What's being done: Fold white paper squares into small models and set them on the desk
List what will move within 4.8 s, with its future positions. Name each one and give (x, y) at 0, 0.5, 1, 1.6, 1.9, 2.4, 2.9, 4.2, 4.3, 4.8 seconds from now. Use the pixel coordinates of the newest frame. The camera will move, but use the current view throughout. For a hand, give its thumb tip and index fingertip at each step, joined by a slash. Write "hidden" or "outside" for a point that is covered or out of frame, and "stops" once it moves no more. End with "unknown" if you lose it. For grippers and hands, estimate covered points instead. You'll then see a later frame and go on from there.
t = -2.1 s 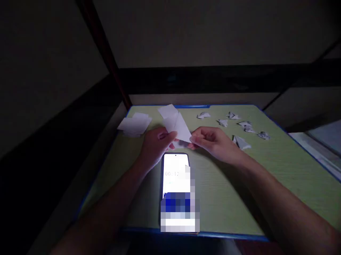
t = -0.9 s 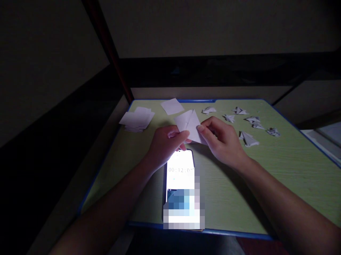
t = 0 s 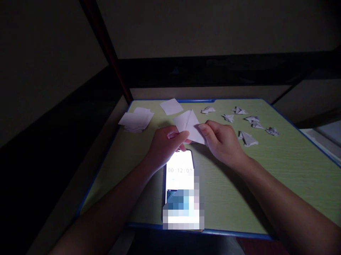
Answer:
partly folded white paper square: (190, 126) (187, 125) (187, 125) (194, 133) (196, 132) (196, 133) (198, 135) (198, 136) (197, 135) (195, 130)
left hand: (189, 134)/(187, 141) (186, 131)/(185, 139) (188, 131)/(185, 140) (194, 140)/(193, 145) (194, 141)/(193, 145) (194, 142)/(193, 145) (195, 142)/(193, 146) (197, 142)/(194, 147) (195, 142)/(193, 146) (193, 139)/(191, 143)
right hand: (198, 126)/(207, 140) (197, 127)/(207, 141) (198, 127)/(204, 142) (199, 125)/(200, 130) (199, 124)/(199, 127) (198, 125)/(198, 126) (202, 124)/(203, 127) (202, 122)/(204, 125) (201, 122)/(203, 125) (192, 135)/(194, 137)

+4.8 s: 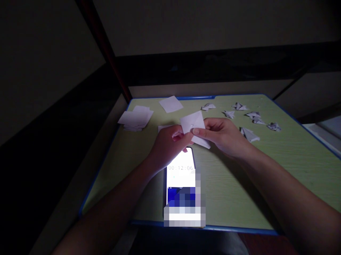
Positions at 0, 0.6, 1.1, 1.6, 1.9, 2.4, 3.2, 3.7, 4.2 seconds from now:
partly folded white paper square: (194, 127) (195, 130) (197, 132) (197, 134) (194, 130) (191, 127) (182, 117) (187, 119) (187, 121)
left hand: (193, 136)/(191, 140) (193, 137)/(193, 140) (194, 138)/(193, 143) (195, 139)/(195, 143) (192, 136)/(194, 136) (190, 133)/(191, 136) (181, 125)/(183, 134) (187, 128)/(189, 134) (187, 129)/(188, 136)
right hand: (192, 133)/(195, 135) (200, 121)/(200, 130) (201, 120)/(203, 128) (202, 120)/(204, 127) (193, 130)/(197, 135) (196, 122)/(198, 135) (193, 124)/(192, 134) (192, 126)/(192, 133) (197, 123)/(196, 129)

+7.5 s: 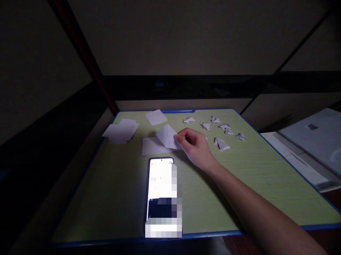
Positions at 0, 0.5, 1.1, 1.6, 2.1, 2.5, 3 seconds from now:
partly folded white paper square: (168, 137) (168, 139) (167, 139) (166, 142) (163, 143) (161, 144) (167, 150)
right hand: (175, 137)/(178, 143) (175, 138)/(177, 145) (176, 138)/(177, 143) (173, 141)/(175, 146) (172, 143)/(175, 148) (173, 145)/(174, 150) (170, 146)/(174, 152)

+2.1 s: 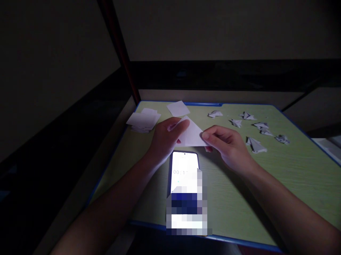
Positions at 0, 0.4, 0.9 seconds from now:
partly folded white paper square: (190, 134) (188, 135) (194, 142)

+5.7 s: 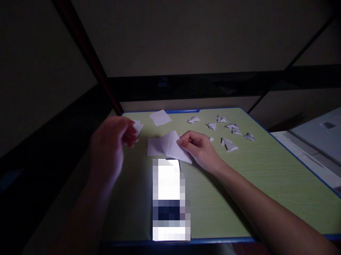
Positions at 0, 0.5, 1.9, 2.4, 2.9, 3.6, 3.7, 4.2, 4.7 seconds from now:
partly folded white paper square: (174, 147) (174, 152) (166, 140) (168, 138) (170, 140) (174, 143) (173, 142) (172, 142) (179, 141)
right hand: (177, 140)/(181, 146) (174, 145)/(179, 151) (177, 139)/(179, 143) (175, 147)/(176, 135) (177, 147)/(176, 135) (181, 142)/(181, 130) (179, 148)/(177, 131) (182, 138)/(181, 139) (186, 130)/(188, 137)

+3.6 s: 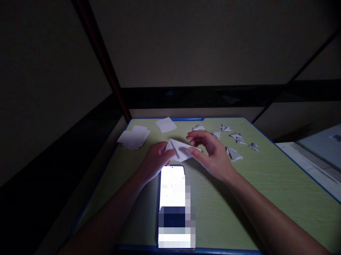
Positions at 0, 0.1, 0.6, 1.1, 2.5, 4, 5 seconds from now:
left hand: (177, 153)/(173, 157) (175, 149)/(171, 157) (176, 149)/(173, 155) (180, 154)/(176, 160) (176, 146)/(172, 152) (168, 142)/(168, 145) (171, 139)/(171, 145)
right hand: (187, 149)/(187, 138) (185, 155)/(184, 139) (188, 145)/(187, 146) (192, 138)/(193, 144) (183, 148)/(187, 151) (184, 152)/(181, 146) (186, 156)/(173, 146)

